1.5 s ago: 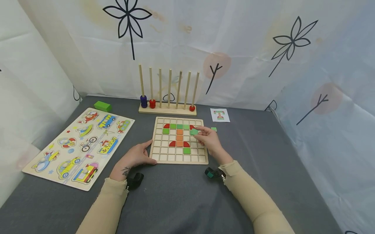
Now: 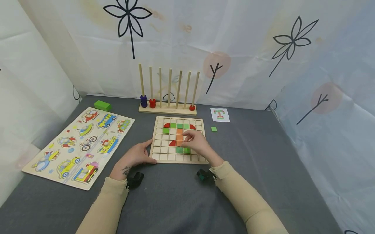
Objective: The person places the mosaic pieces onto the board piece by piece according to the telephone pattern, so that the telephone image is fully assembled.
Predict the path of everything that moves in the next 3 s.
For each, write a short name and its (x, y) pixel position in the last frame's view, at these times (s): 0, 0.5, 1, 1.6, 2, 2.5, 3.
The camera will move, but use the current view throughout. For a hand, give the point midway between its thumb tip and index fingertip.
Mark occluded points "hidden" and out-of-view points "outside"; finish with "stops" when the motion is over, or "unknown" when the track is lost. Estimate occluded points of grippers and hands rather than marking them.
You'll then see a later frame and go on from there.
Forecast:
light green square tile: (214, 129) (214, 129) (214, 129) (215, 128) (200, 127) (175, 141) hidden
right hand: (181, 140) (207, 122) (214, 129) (215, 130) (199, 128) (175, 141) unknown

